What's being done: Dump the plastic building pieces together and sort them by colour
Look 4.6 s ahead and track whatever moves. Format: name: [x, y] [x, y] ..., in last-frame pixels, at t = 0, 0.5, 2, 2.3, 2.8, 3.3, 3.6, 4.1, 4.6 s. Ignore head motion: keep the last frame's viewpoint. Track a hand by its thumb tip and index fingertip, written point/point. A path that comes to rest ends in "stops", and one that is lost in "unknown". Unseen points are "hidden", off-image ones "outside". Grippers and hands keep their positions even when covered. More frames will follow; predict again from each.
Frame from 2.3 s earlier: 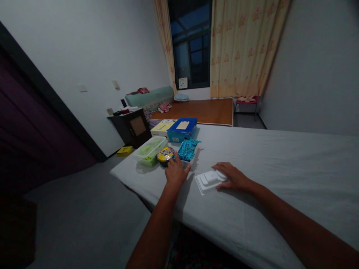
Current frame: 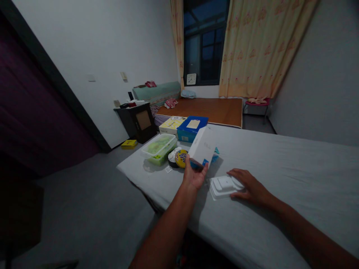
white plastic tray insert: [225, 186] [227, 187] [225, 129] [223, 130] stops
small white cardboard box: [202, 147] [203, 145] [225, 133] [223, 135] [219, 135] stops
yellow round tin lid: [182, 158] [182, 158] [182, 158] [182, 158] [182, 158] [183, 151] [209, 150] [224, 155] [225, 155]
black round tin: [174, 161] [174, 161] [174, 161] [174, 161] [174, 161] [177, 160] [180, 157] [181, 153] [184, 138]
blue building pieces: [214, 155] [206, 161] stops
white building pieces: [173, 155] [173, 155] [173, 155] [173, 155] [173, 155] [176, 155] [179, 153] [184, 151] [186, 157]
left hand: [187, 155]/[196, 155] [189, 158]/[203, 157] [226, 138]/[216, 128] [228, 134]/[219, 128] [172, 164]/[172, 156] [180, 168]/[170, 154] [185, 162]/[171, 150] [181, 161]/[180, 141] [182, 146]/[191, 140]
right hand: [231, 194]/[226, 174] [239, 196]/[229, 174] [250, 145]/[244, 138] [251, 155]/[247, 151] [199, 166]/[197, 152] [182, 162]/[184, 140] [205, 159]/[210, 139] [219, 163]/[225, 144] [219, 164]/[225, 145]

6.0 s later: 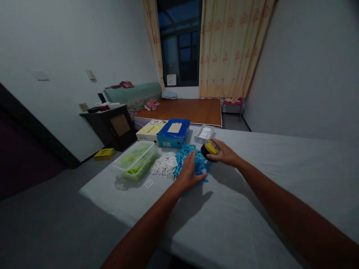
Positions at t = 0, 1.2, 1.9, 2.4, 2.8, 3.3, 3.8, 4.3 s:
yellow round tin lid: [212, 146] [204, 133] [209, 133] stops
black round tin: [209, 152] [203, 137] [208, 137] stops
clear plastic container: [136, 164] [136, 164] [134, 167] [145, 163] [150, 161] [140, 164] [137, 158] [145, 157]
clear plastic lid: [135, 156] [135, 156] [135, 155] [150, 136] [159, 135] [165, 139] [187, 130] [208, 138]
green building pieces: [136, 162] [136, 162] [133, 166] [144, 161] [147, 159] [138, 161] [138, 155] [159, 161]
left hand: [206, 177]/[197, 152] [136, 181]/[109, 165] [134, 181]/[110, 165] [146, 179]/[122, 162] [145, 178]/[128, 158] [138, 178]/[124, 163] [136, 174]/[135, 154] [139, 169]/[154, 158]
right hand: [208, 156]/[211, 140] [197, 132]/[198, 123] [136, 166]/[135, 165] [161, 134]/[161, 133] [169, 137]/[169, 136] [175, 141]/[177, 137] [194, 137]/[195, 137] [214, 147]/[215, 146]

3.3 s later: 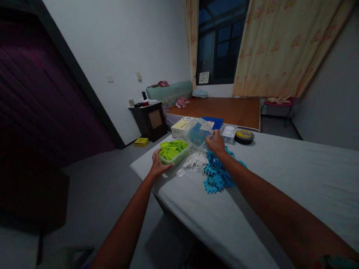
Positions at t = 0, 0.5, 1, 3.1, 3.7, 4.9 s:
clear plastic container: [174, 152] [173, 146] [179, 147] [249, 179] [248, 179] hidden
clear plastic lid: [198, 134] [223, 128] [246, 139] [251, 170] [250, 170] hidden
green building pieces: [173, 149] [174, 144] [192, 153] [188, 159] stops
left hand: [172, 164]/[162, 149] [171, 160]/[172, 143] [174, 156]/[188, 150] [260, 200]/[224, 161] [258, 203]/[228, 164] [191, 141]/[191, 136]
right hand: [208, 137]/[210, 133] [231, 135]/[231, 135] [254, 149]/[254, 149] [276, 192]/[257, 175] [273, 182]/[267, 175] unknown

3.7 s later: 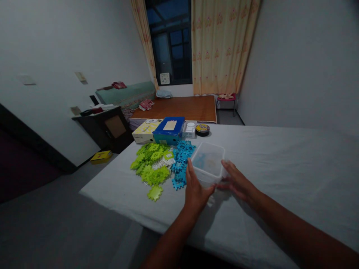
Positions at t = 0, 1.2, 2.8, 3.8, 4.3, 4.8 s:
clear plastic container: [208, 167] hidden hidden [219, 133] stops
clear plastic lid: [208, 159] hidden hidden [219, 127] stops
dark blue shoebox lid: [170, 126] [170, 126] [225, 122] [236, 169] [232, 176] [232, 176]
turquoise shoebox: [168, 137] [168, 137] [171, 134] [168, 137] [169, 137] [169, 129]
left hand: [215, 185]/[188, 160] [154, 146]/[153, 140] [166, 139]/[168, 137] [153, 137]/[154, 136] [154, 138]/[153, 140] [153, 136]/[155, 136]

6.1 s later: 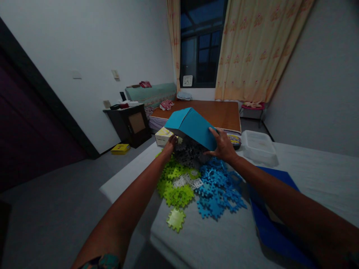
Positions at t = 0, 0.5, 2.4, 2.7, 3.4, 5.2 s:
dark blue shoebox lid: [278, 213] [278, 213] [278, 213] [278, 213] [261, 202] [315, 143]
turquoise shoebox: [192, 129] [198, 117] hidden [314, 156] [337, 164] [337, 164]
grey building pieces: [190, 154] [198, 153] stops
right hand: [205, 153]/[210, 128] [208, 144]/[220, 118] unknown

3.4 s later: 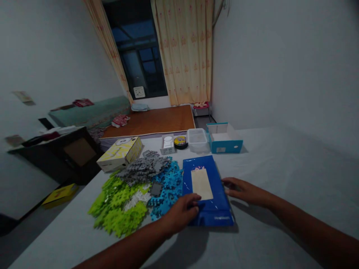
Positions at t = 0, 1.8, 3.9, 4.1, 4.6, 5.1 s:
clear plastic container: [198, 143] [198, 143] [201, 128] [220, 130] stops
clear plastic lid: [197, 136] [197, 136] [200, 122] [218, 123] stops
dark blue shoebox lid: [204, 187] [225, 129] [220, 135] [220, 135] [229, 135] [212, 141]
turquoise shoebox: [224, 140] [224, 140] [224, 140] [224, 140] [223, 143] [206, 148]
left hand: [199, 211]/[201, 199] [187, 187]/[194, 184] [195, 134]/[193, 132] [218, 131]/[214, 128] [186, 132]/[186, 128] [110, 150]/[108, 147]
right hand: [226, 190]/[220, 180] [239, 132]/[238, 129] [212, 126]/[213, 126] [229, 125]/[229, 129] [228, 136]/[230, 136] [215, 128]/[218, 125]

